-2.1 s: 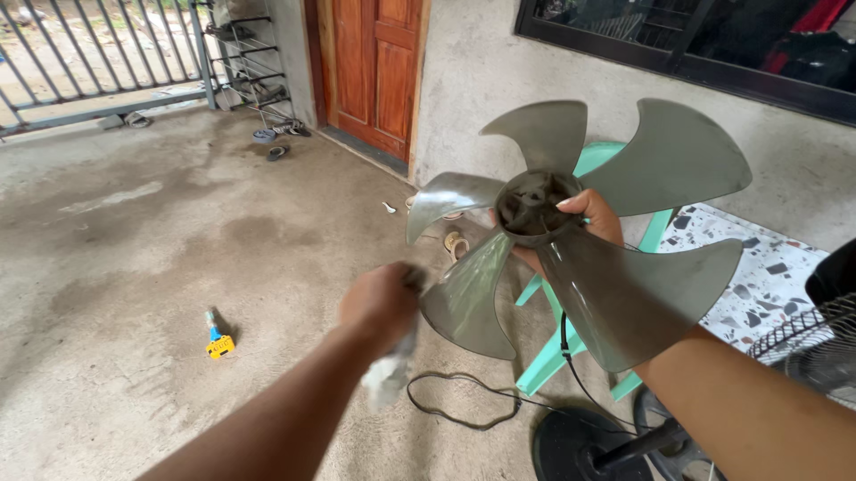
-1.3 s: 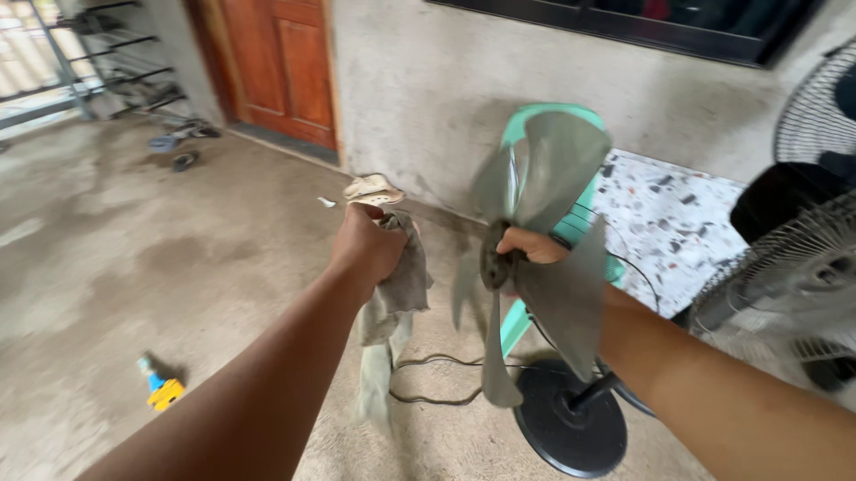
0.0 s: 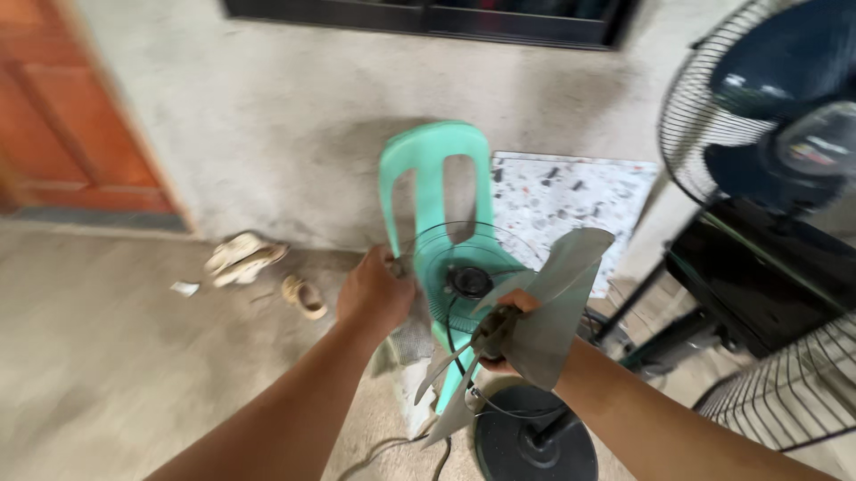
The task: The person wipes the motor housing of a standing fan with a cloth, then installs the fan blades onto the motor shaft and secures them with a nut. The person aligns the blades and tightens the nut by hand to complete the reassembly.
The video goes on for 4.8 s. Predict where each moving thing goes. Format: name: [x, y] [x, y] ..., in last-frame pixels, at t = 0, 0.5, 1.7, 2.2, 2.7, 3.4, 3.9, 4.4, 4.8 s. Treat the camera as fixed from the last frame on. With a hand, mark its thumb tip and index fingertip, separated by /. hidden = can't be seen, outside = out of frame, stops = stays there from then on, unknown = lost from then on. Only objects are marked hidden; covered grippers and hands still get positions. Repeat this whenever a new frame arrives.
grey five-blade fan propeller: [500, 333] [506, 360] [495, 259] [476, 267] [471, 251] [483, 269] stops
dirty grey cloth: [408, 350] [422, 329] [466, 333] [448, 344] [444, 325] [459, 287] [466, 271] [490, 433] outside
left hand: [407, 283]/[389, 261] [430, 258]/[463, 273] [466, 258]/[466, 263] [450, 268]/[455, 274] [461, 251]/[458, 258] [466, 250]/[451, 253] [443, 207]/[446, 223] [496, 388]/[463, 351] [616, 474]/[538, 425]
right hand: [497, 303]/[500, 311] [491, 323]/[501, 316] [543, 302]/[565, 308] [519, 318]/[517, 321] [509, 324]/[503, 329] [493, 314]/[488, 324] [491, 286]/[486, 282] [508, 370]/[480, 371] [645, 471]/[613, 413]

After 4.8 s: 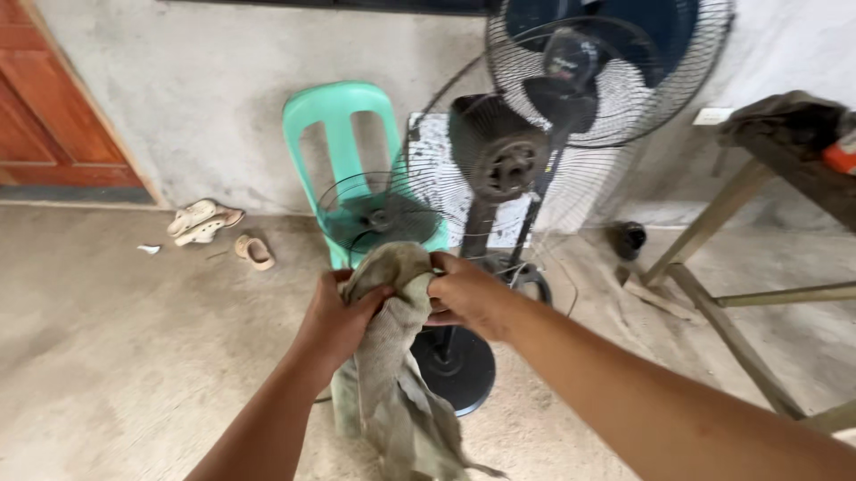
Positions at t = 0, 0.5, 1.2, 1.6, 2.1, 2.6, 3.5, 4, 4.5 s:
dirty grey cloth: [395, 341] [491, 202] [589, 98] [636, 104] [603, 71] [573, 267] [444, 286] [439, 245] [541, 215]
black standing fan with rear wire guard: [503, 158] [503, 158] [523, 141] [519, 148] [523, 149] [504, 150] [478, 156] [443, 166] [438, 165]
left hand: [387, 285]/[354, 271] [476, 167]/[436, 154] [589, 90]/[563, 71] [642, 95]/[625, 69] [600, 47]/[586, 35] [563, 234]/[544, 244] [457, 274]/[423, 258] [452, 235]/[421, 238] [557, 199]/[541, 182]
right hand: [415, 288]/[416, 268] [608, 168]/[617, 144] [669, 59]/[621, 58] [654, 43]/[593, 76] [652, 32]/[592, 75] [621, 64]/[575, 75] [632, 72]/[585, 103] [575, 186]/[561, 199] [565, 205]/[555, 198]

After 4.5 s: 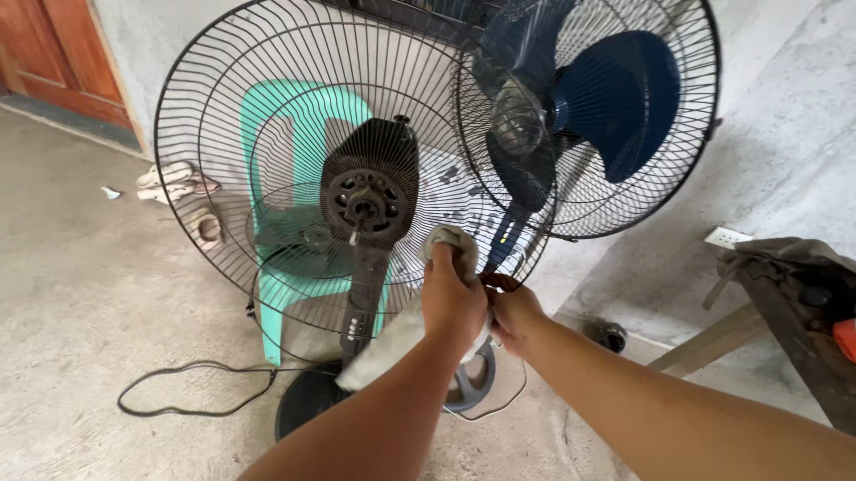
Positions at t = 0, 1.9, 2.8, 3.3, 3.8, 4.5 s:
dirty grey cloth: [435, 287] [225, 228] [350, 91] [374, 75] [387, 173] [325, 303]
black standing fan with rear wire guard: [366, 198] [383, 198] [383, 201] [384, 188] [372, 182] [376, 200]
left hand: [459, 275]/[448, 250] [232, 217]/[215, 201] [282, 30]/[279, 30] [390, 40]/[380, 34] [471, 158]/[482, 156] [316, 247]/[296, 249]
right hand: [480, 286]/[473, 275] [493, 290]/[483, 281] [489, 292]/[482, 285] [486, 290]/[481, 286] [494, 297]/[483, 287] [495, 295]/[485, 283]

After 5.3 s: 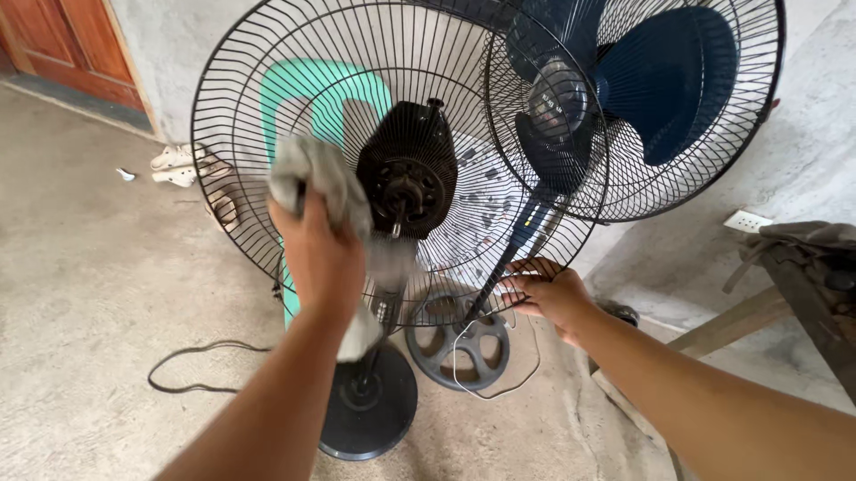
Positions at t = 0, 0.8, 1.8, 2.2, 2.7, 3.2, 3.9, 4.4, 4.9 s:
dirty grey cloth: [334, 214] [506, 204] [506, 210] [440, 283] [374, 166] [456, 292] [422, 186] [393, 121] [418, 309]
black standing fan with rear wire guard: [405, 183] [397, 163] [389, 166] [399, 169] [411, 177] [397, 170] [414, 150] [395, 161] [398, 174]
left hand: [355, 228]/[342, 197] [474, 200]/[458, 202] [455, 176]/[451, 156] [421, 289]/[422, 273] [360, 175]/[355, 135] [455, 244]/[447, 224] [431, 195]/[368, 157] [389, 103]/[344, 83] [418, 301]/[415, 288]
right hand: [516, 276]/[509, 268] [515, 281]/[509, 264] [518, 276]/[516, 274] [510, 276]/[504, 266] [514, 275]/[507, 266] [511, 277]/[505, 268] [511, 277]/[507, 269] [511, 282]/[503, 269] [518, 299]/[505, 267]

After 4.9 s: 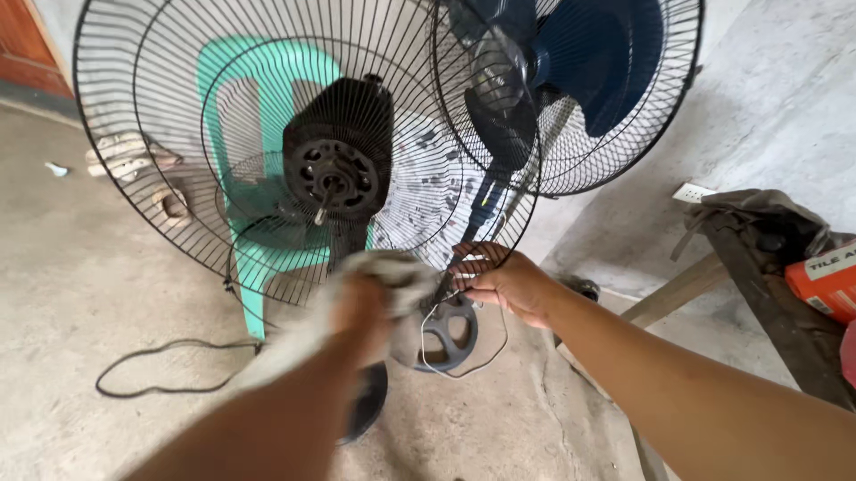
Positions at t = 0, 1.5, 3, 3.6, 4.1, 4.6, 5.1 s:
dirty grey cloth: [374, 301] [321, 352] [133, 260] [209, 140] [245, 86] [252, 120] [273, 96]
left hand: [373, 293]/[371, 280] [313, 305]/[305, 294] [62, 230]/[98, 203] [166, 71]/[169, 88] [223, 17]/[238, 22] [222, 40]/[237, 35] [237, 29]/[245, 22]
right hand: [469, 283]/[457, 253] [410, 349]/[415, 361] [134, 157]/[116, 190] [244, 153]/[249, 169] [220, 46]/[257, 65] [254, 89]/[265, 88] [248, 76]/[254, 74]

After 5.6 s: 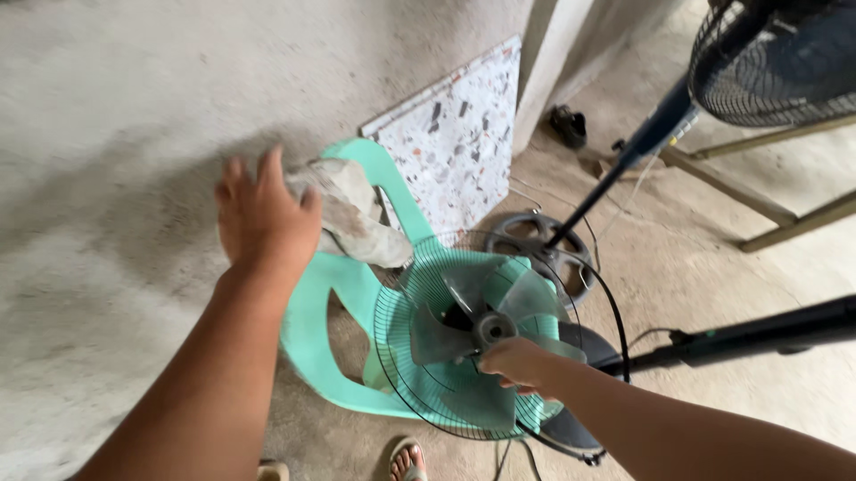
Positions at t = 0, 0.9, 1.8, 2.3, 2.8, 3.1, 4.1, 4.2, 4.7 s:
grey five-blade fan propeller: [495, 330] [517, 314] [632, 389] [631, 394] [568, 349] [535, 371] outside outside outside
black round fan nut: hidden hidden [494, 314] [492, 315] [430, 304] [387, 382] outside outside outside
left hand: [319, 201]/[280, 155] [495, 313]/[497, 306] [506, 338]/[491, 315] [506, 317]/[479, 309] [456, 295]/[439, 326] [390, 374]/[384, 377] outside outside outside
right hand: [480, 364]/[480, 363] [516, 315]/[526, 340] [648, 395]/[634, 411] [645, 399]/[637, 416] [590, 365]/[586, 371] [570, 395]/[561, 387] outside outside outside

